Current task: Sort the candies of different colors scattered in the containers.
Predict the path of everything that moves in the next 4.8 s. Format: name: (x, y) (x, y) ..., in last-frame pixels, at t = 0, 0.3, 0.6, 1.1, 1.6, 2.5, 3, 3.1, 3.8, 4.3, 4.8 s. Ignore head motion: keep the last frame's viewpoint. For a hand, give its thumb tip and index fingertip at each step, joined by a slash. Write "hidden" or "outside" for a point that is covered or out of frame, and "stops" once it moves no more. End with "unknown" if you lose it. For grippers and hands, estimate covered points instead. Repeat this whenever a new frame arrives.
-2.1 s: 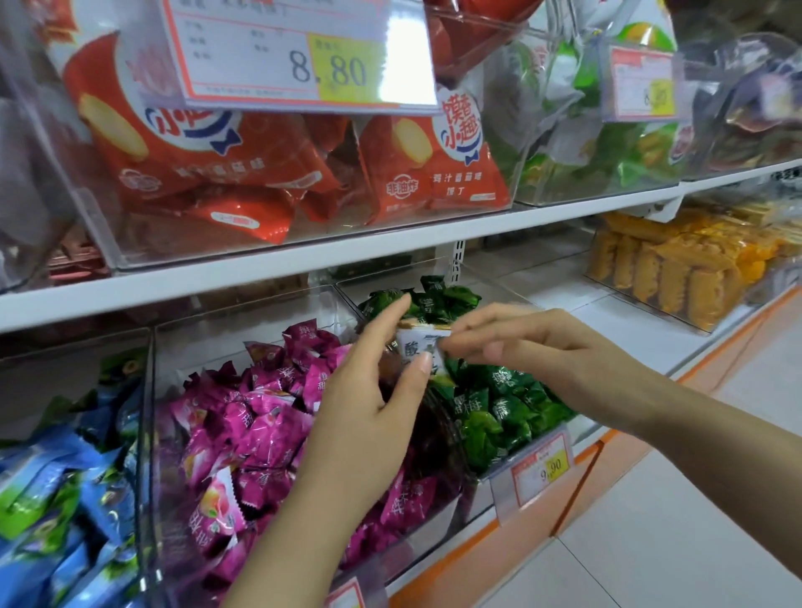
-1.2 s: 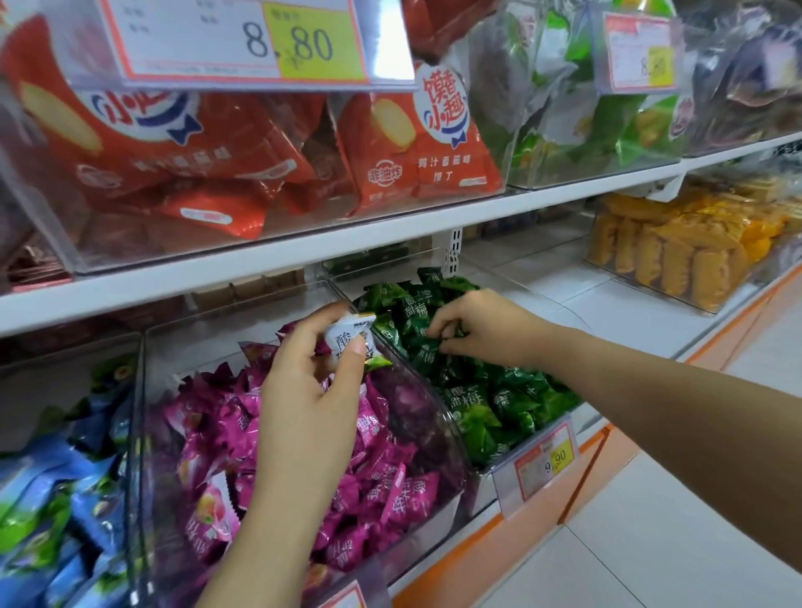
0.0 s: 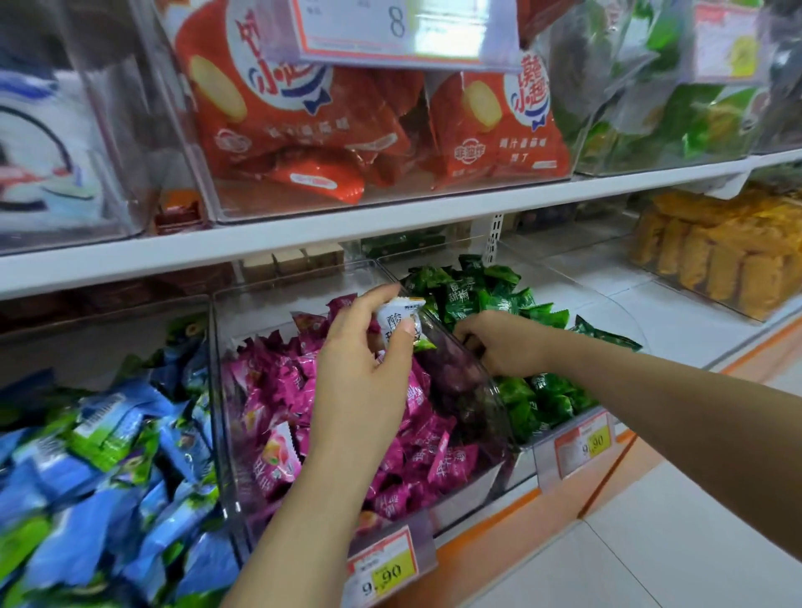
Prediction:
white candy packet: (401, 321) (391, 322) (304, 340) outside outside hidden hidden hidden hidden hidden hidden
pink candy packet: hidden (472, 330) (418, 333) (234, 415) hidden hidden hidden hidden hidden hidden hidden
left hand: (412, 314)/(407, 275) (403, 316)/(400, 274) (317, 331)/(312, 278) outside outside outside/(41, 499) (459, 363)/(468, 342) (469, 349)/(471, 330) (474, 340)/(480, 334) stops
right hand: (469, 373)/(455, 361) (480, 335)/(467, 314) (440, 331)/(417, 303) (211, 422)/(176, 398) (49, 491)/(86, 413) (244, 452)/(231, 438) (539, 347)/(524, 341) (536, 345)/(520, 335) (502, 395)/(474, 376) (530, 373)/(498, 343) (482, 358)/(483, 386)

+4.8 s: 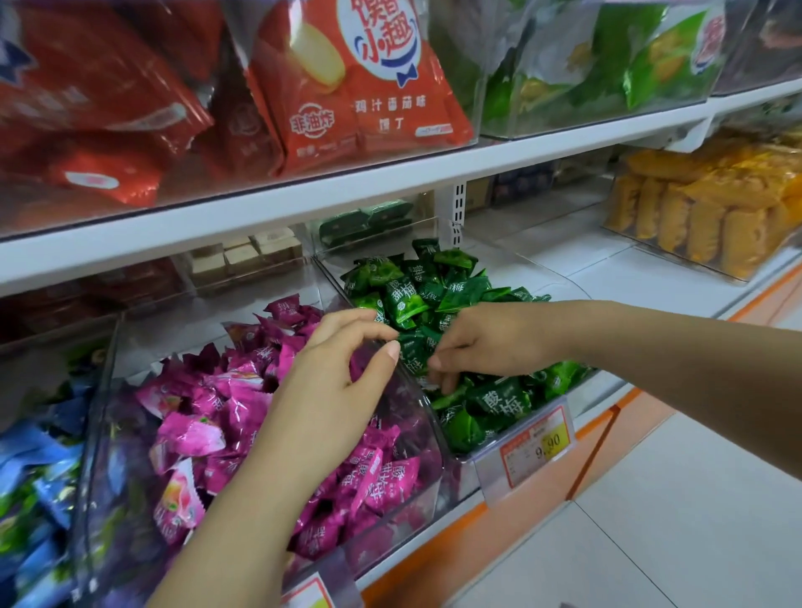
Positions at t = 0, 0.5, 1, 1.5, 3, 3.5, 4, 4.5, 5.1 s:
white candy packet with gold end: hidden (430, 375) (425, 376) (429, 380) (369, 305) (362, 306) (372, 307) (370, 307) (363, 304)
left hand: (400, 345)/(411, 337) (396, 346)/(409, 334) (398, 346)/(409, 336) (394, 347)/(407, 334) (355, 315)/(354, 291) (350, 315)/(352, 291) (352, 319)/(354, 294) (349, 317)/(347, 291) (343, 316)/(340, 291)
right hand: (422, 359)/(430, 388) (427, 348)/(407, 339) (427, 385)/(407, 356) (434, 406)/(402, 361) (390, 379)/(370, 354) (430, 364)/(423, 376) (378, 325)/(378, 330) (381, 358)/(379, 352) (501, 306)/(441, 314)

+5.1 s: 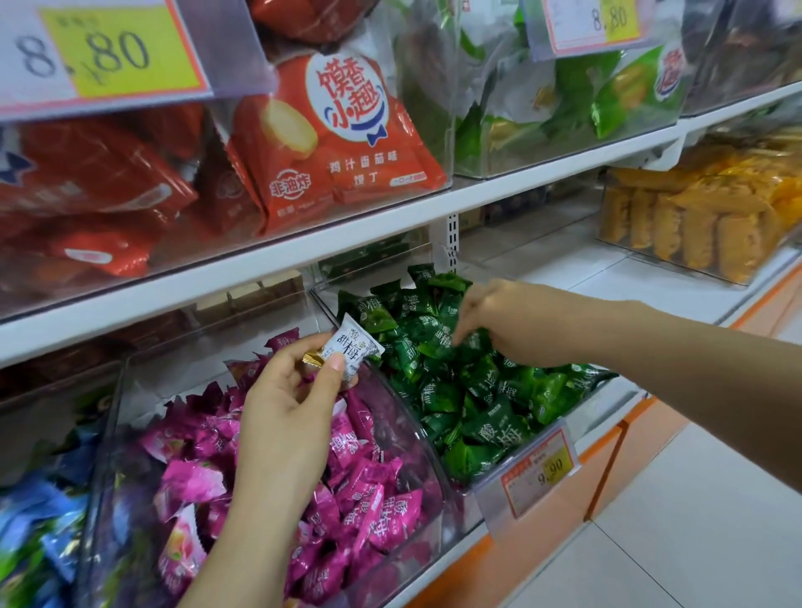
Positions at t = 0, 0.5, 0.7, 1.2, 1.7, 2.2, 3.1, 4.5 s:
white candy packet with gold end: (350, 347) (341, 343) (340, 345) (338, 349) (339, 350) (324, 343) (289, 368) hidden
left hand: (337, 352)/(333, 327) (333, 347)/(330, 327) (330, 347)/(328, 325) (331, 350)/(328, 332) (334, 353)/(333, 331) (317, 343)/(316, 328) (279, 368)/(287, 336) outside
right hand: (495, 329)/(437, 341) (405, 372)/(387, 381) (403, 380)/(390, 389) (402, 376)/(391, 380) (332, 332)/(346, 356) (358, 349)/(357, 385) (366, 391)/(357, 338) outside

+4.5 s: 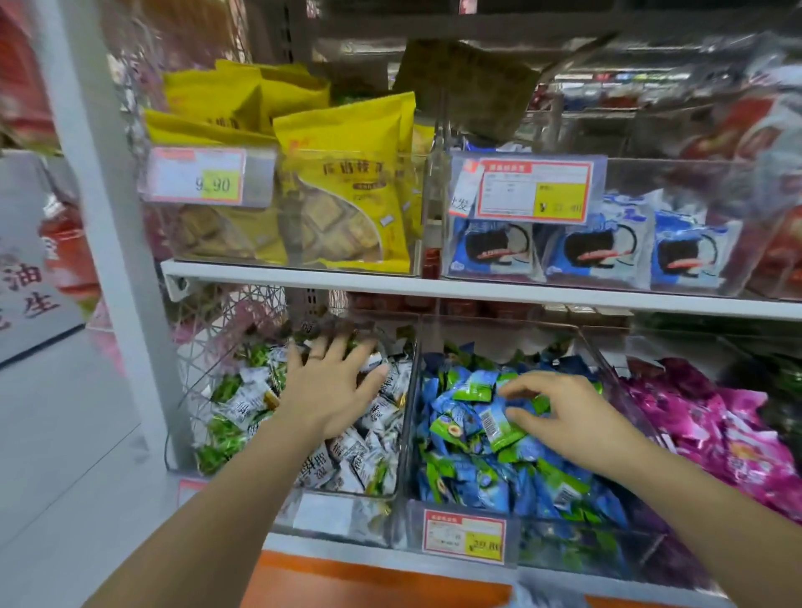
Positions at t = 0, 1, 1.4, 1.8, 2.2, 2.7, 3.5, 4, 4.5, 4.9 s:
left hand: (382, 363)/(373, 333) (704, 429)/(698, 407) outside outside outside outside outside outside outside outside
right hand: (501, 407)/(491, 389) (801, 446)/(780, 426) outside outside outside outside outside outside outside outside

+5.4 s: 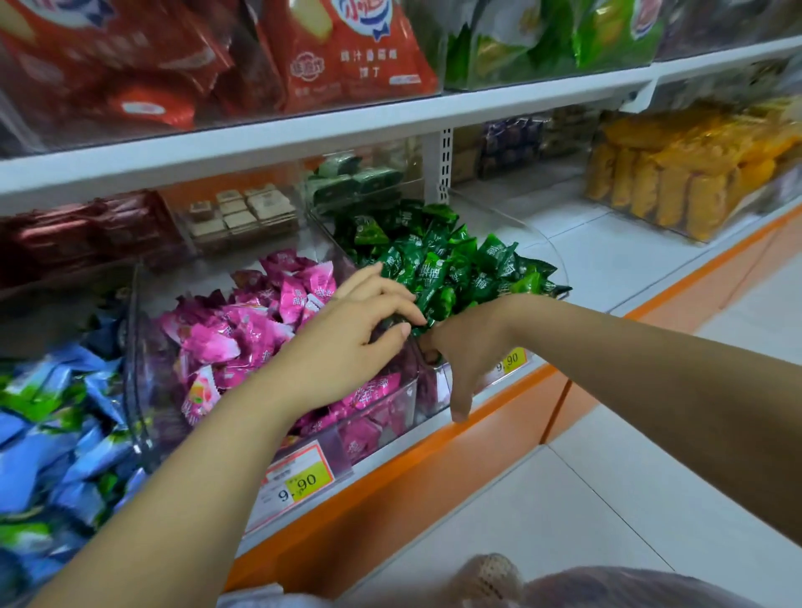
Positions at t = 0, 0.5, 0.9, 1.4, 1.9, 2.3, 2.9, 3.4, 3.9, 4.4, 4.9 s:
small bunch of pink candy packets: hidden hidden hidden (433, 366) (439, 304) (371, 277) hidden hidden hidden hidden hidden
left hand: (409, 323)/(429, 324) (411, 321)/(433, 321) (412, 322)/(433, 324) (412, 322)/(433, 324) (414, 314)/(439, 280) (408, 285)/(412, 217) (295, 292)/(281, 243) (491, 309)/(499, 304) (492, 349)/(487, 362) (485, 395)/(483, 368) (485, 358)/(499, 326)
right hand: (447, 407)/(443, 360) (441, 408)/(418, 348) (440, 403)/(411, 346) (423, 357)/(421, 361) (442, 281)/(441, 290) (396, 257)/(387, 255) (470, 268)/(459, 264) (543, 321)/(517, 300) (543, 334)/(513, 309) (536, 333)/(510, 304) (539, 326)/(513, 302)

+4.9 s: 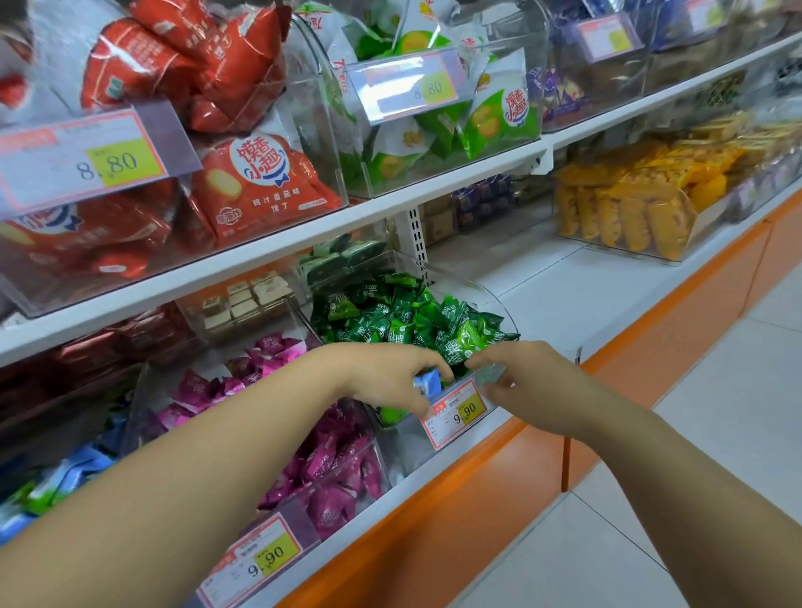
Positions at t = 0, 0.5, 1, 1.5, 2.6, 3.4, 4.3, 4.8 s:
blue and green candy packet: (427, 385) (217, 403) hidden hidden hidden hidden hidden hidden
left hand: (437, 413)/(453, 380) (209, 416)/(237, 379) (95, 472)/(94, 435) (244, 360)/(255, 330) (428, 344)/(455, 336) (457, 367)/(448, 391) (520, 372)/(493, 379) (484, 414)/(479, 366)
right hand: (484, 376)/(461, 356) (329, 404)/(325, 368) (285, 431)/(303, 383) (385, 358)/(380, 344) (525, 341)/(510, 324) (512, 341)/(507, 318) (506, 346)/(506, 318) (508, 348)/(506, 318)

